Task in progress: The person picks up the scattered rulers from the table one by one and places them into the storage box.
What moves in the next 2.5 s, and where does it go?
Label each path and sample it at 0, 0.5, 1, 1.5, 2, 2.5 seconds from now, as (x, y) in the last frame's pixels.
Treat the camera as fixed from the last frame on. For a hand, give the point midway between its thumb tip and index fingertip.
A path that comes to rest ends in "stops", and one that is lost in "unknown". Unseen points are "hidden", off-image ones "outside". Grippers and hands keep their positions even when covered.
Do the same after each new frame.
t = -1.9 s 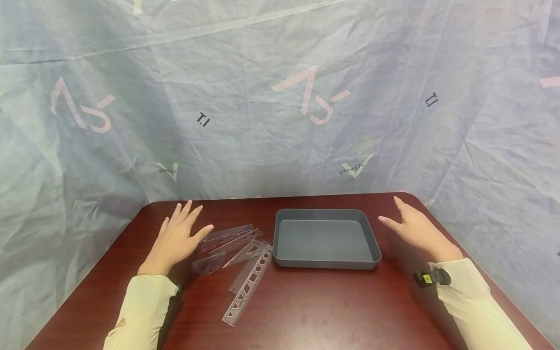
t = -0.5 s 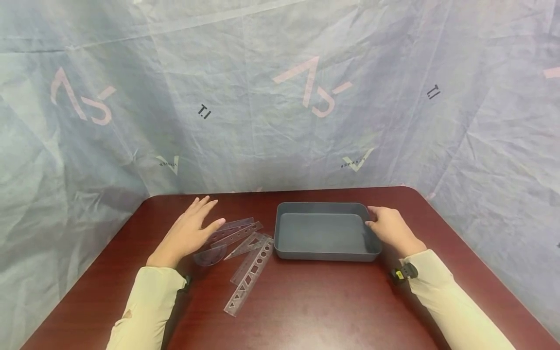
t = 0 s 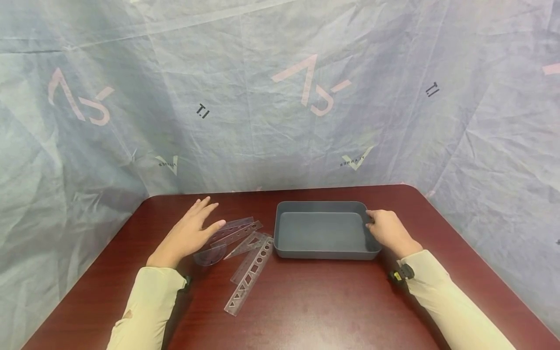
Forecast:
left hand: (221, 213) (220, 215) (217, 218) (217, 218) (218, 220) (229, 232)

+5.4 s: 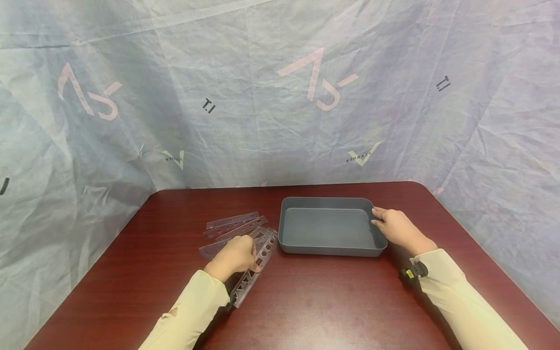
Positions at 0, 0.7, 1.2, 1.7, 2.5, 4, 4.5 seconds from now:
clear stencil ruler with shape cutouts: (258, 266) (256, 267) (253, 267) (246, 248) (261, 227) (309, 220) (315, 227)
left hand: (256, 268) (256, 265) (254, 263) (241, 246) (260, 225) (311, 217) (317, 223)

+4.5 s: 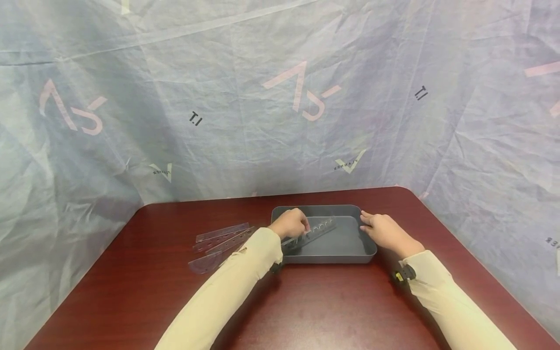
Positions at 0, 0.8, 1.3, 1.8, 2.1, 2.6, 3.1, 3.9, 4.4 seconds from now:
left hand: (307, 232) (308, 236) (308, 237) (308, 237) (308, 237) (308, 237) (306, 230) (264, 219) (245, 225)

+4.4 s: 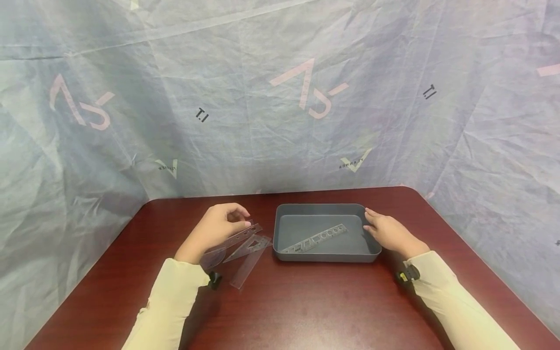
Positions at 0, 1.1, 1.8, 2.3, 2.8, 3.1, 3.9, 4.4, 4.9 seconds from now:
left hand: (250, 222) (245, 238) (250, 246) (248, 249) (247, 250) stops

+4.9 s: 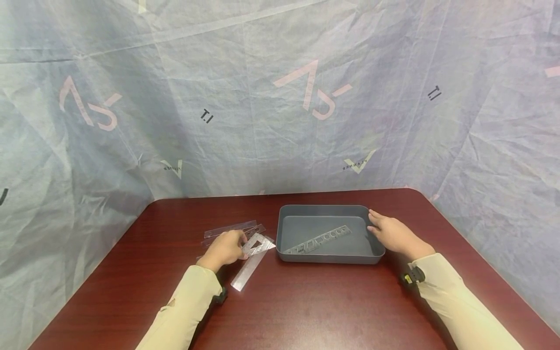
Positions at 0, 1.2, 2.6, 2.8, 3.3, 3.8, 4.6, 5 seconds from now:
clear triangular set square: (254, 245) (250, 242) (247, 216) (249, 216) (260, 219) (282, 212) (302, 213) (303, 222)
left hand: (247, 251) (239, 246) (238, 224) (239, 223) (250, 224) (271, 216) (292, 216) (294, 219)

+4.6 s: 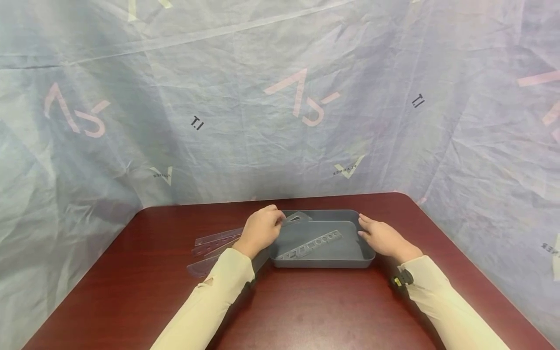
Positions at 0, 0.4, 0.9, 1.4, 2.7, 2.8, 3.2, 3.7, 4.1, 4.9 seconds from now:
clear triangular set square: (293, 219) (295, 228) (298, 234) (301, 239) stops
left hand: (283, 222) (285, 225) (284, 232) (294, 236) (287, 230) (285, 229) (266, 227) (231, 220) (223, 225) (212, 257)

